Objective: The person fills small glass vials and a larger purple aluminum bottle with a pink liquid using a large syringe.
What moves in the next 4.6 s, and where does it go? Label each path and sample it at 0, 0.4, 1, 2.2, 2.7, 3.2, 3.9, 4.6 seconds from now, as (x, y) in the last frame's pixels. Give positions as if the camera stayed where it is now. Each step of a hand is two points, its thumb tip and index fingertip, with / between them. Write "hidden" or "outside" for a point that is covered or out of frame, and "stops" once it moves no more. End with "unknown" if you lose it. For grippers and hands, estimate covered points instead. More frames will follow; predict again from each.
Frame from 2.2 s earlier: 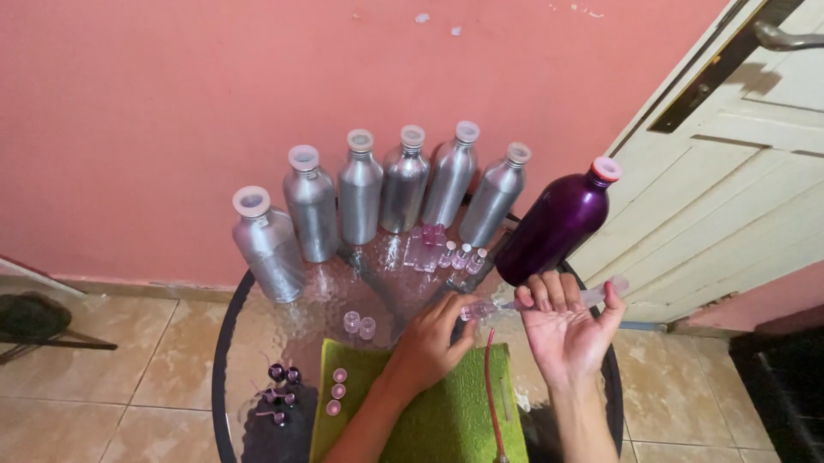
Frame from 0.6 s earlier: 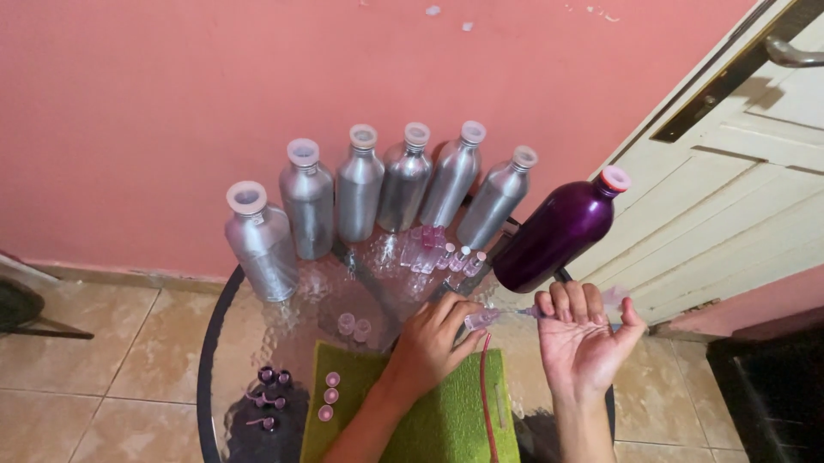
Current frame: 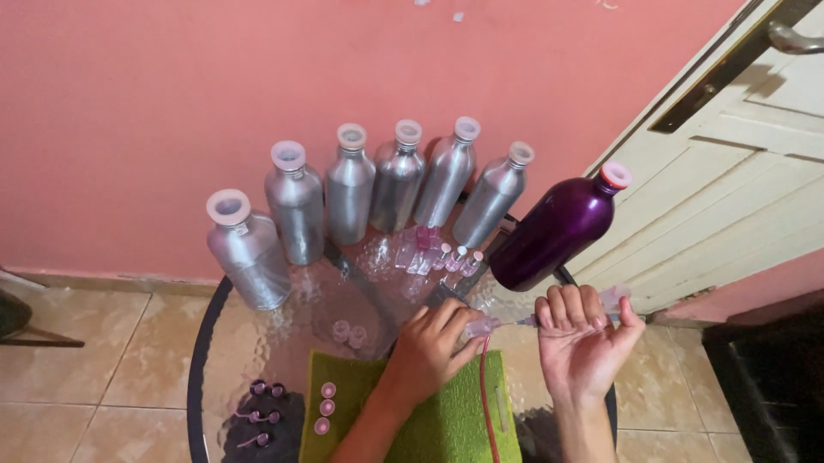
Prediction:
syringe with needle: (574, 318) (568, 318) (566, 323) (541, 310) (540, 310) (550, 324) (566, 329) (570, 331)
small glass vial: (478, 328) (477, 330) (474, 330) (478, 329) (482, 343) (495, 361) (520, 366) (519, 365)
left hand: (481, 336)/(476, 319) (479, 341)/(477, 321) (477, 340)/(477, 323) (480, 344)/(478, 322) (485, 351)/(483, 335) (495, 369)/(489, 359) (520, 376)/(509, 369) (519, 378)/(515, 359)
right hand: (624, 299)/(598, 333) (618, 304)/(595, 335) (611, 312)/(586, 341) (570, 305)/(558, 285) (561, 296)/(541, 306) (579, 300)/(556, 300) (608, 306)/(582, 301) (613, 307)/(582, 313)

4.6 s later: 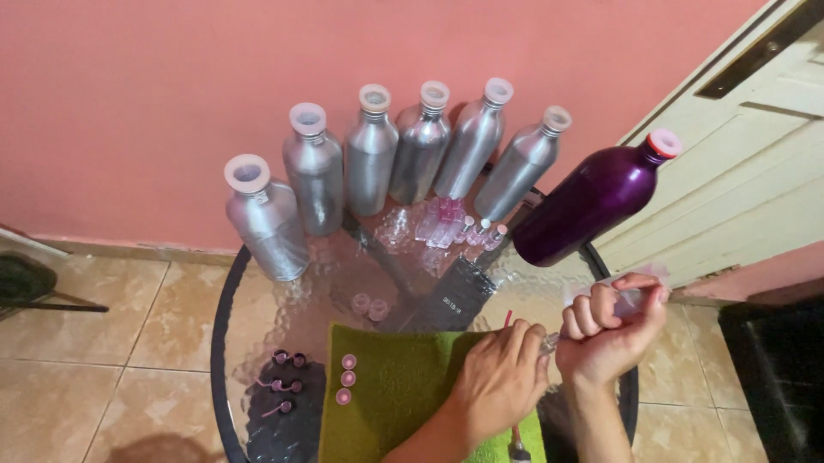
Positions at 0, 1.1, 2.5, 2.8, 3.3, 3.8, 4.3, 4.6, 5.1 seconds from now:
syringe with needle: (608, 313) (618, 304) (631, 323) (627, 329) (626, 332) (620, 327) (593, 297) (599, 303) (619, 312)
small glass vial: (547, 345) (549, 345) (546, 354) (544, 357) (543, 360) (529, 345) (498, 291) stops
left hand: (547, 358)/(543, 339) (549, 354)/(559, 328) (553, 361)/(544, 346) (552, 363)/(545, 348) (551, 364)/(542, 351) (535, 351)/(529, 335) (491, 306)/(493, 280) (501, 308)/(497, 284) (498, 306)/(497, 286)
right hand: (659, 289)/(622, 294) (656, 275)/(637, 278) (692, 299)/(661, 301) (696, 302)/(664, 300) (698, 303)/(665, 301) (701, 312)/(661, 298) (689, 294)/(592, 298) (695, 303)/(626, 327) (721, 322)/(652, 338)

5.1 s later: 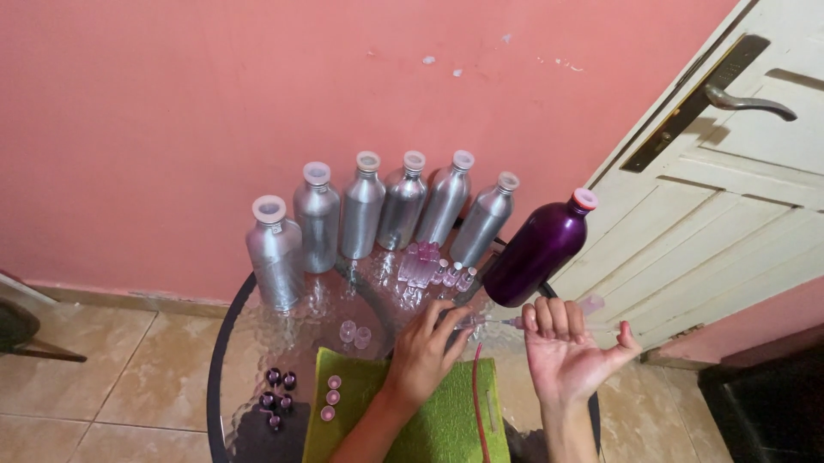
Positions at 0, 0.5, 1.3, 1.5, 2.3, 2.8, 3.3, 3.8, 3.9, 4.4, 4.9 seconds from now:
syringe with needle: (558, 325) (564, 325) (564, 323) (562, 323) (543, 314) (556, 321) (568, 322) (564, 322) (562, 322) (549, 326) (544, 325)
left hand: (467, 331)/(465, 313) (468, 334)/(466, 315) (467, 333)/(465, 316) (468, 331)/(465, 314) (472, 336)/(469, 317) (474, 337)/(472, 317) (474, 338)/(472, 320) stops
right hand: (630, 327)/(584, 346) (631, 327)/(591, 348) (624, 322)/(592, 344) (623, 322)/(590, 343) (610, 301)/(558, 315) (608, 305)/(581, 334) (622, 308)/(597, 340) (614, 308)/(591, 338) (611, 309)/(589, 340) (594, 313)/(570, 344) (580, 311)/(563, 344)

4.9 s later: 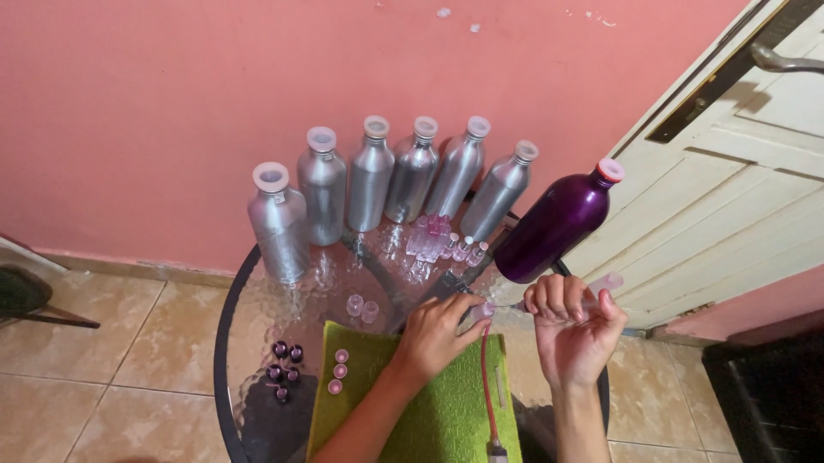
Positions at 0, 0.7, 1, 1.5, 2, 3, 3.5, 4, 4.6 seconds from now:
syringe with needle: (561, 305) (562, 306) (562, 305) (571, 311) (648, 400) outside outside outside outside
small glass vial: (482, 311) (480, 312) (482, 312) (483, 309) (462, 300) stops
clear needle cap: (501, 388) (501, 388) (501, 388) (501, 388) (501, 388) (505, 344) (521, 426) outside outside
left hand: (485, 321)/(482, 300) (487, 323)/(481, 303) (485, 322)/(482, 303) (487, 321)/(481, 301) (481, 313)/(476, 302) (518, 384)/(506, 370) (524, 422)/(529, 414) outside outside
right hand: (602, 292)/(581, 325) (600, 291)/(582, 325) (596, 290)/(578, 322) (596, 300)/(581, 326) (683, 394)/(644, 366) outside outside outside outside

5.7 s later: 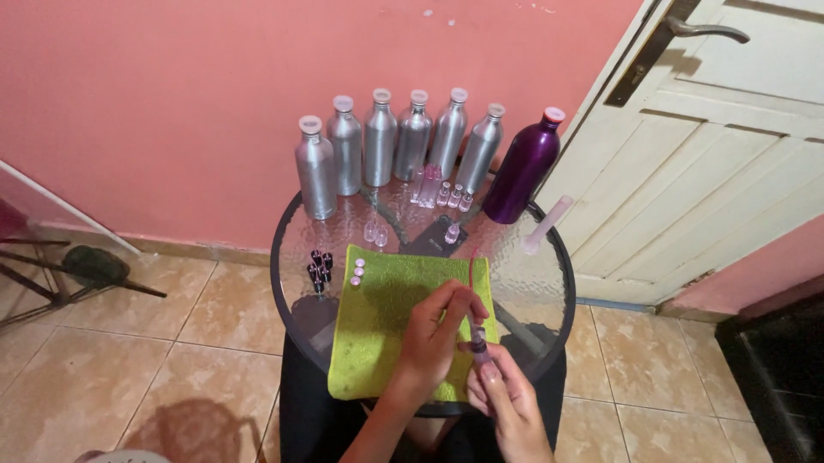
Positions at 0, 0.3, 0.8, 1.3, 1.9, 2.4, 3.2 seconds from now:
syringe with needle: (485, 367) (481, 366) (476, 360) (481, 357) (461, 354) (502, 323) (491, 340)
clear needle cap: (472, 322) (477, 323) (478, 326) (485, 329) (463, 315) (500, 282) (479, 297)
left hand: (468, 292)/(483, 319) (470, 292)/(485, 319) (467, 291)/(477, 325) (479, 301)/(488, 321) (456, 311)/(469, 308) (467, 369)/(463, 339) (466, 405)/(470, 382)
right hand: (485, 367)/(461, 347) (483, 365)/(462, 348) (476, 365)/(460, 340) (482, 360)/(468, 344) (461, 362)/(457, 348) (503, 320)/(507, 300) (487, 338)/(490, 329)

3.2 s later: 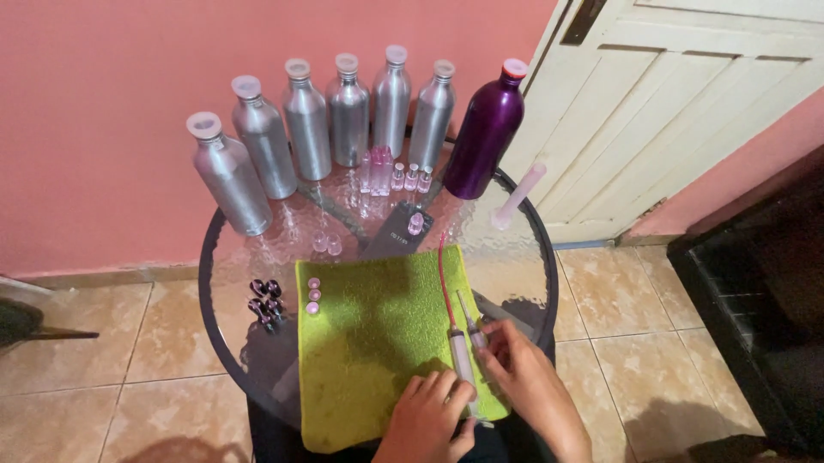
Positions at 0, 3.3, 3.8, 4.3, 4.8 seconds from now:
syringe with needle: (484, 351) hidden hidden hidden (463, 335)
small silver vial cap: (313, 307) (359, 329) (369, 323) (381, 316) (327, 322)
small pink vial stopper: hidden hidden hidden (402, 317) (427, 218)
left hand: (468, 426)/(468, 401) (360, 332)/(361, 321) (390, 337)/(391, 309) (378, 322)/(380, 313) (329, 333)/(332, 314)
right hand: (479, 350)/(480, 337) (386, 348)/(394, 325) (400, 317)/(385, 312) (404, 320)/(398, 314) (425, 222)/(425, 215)

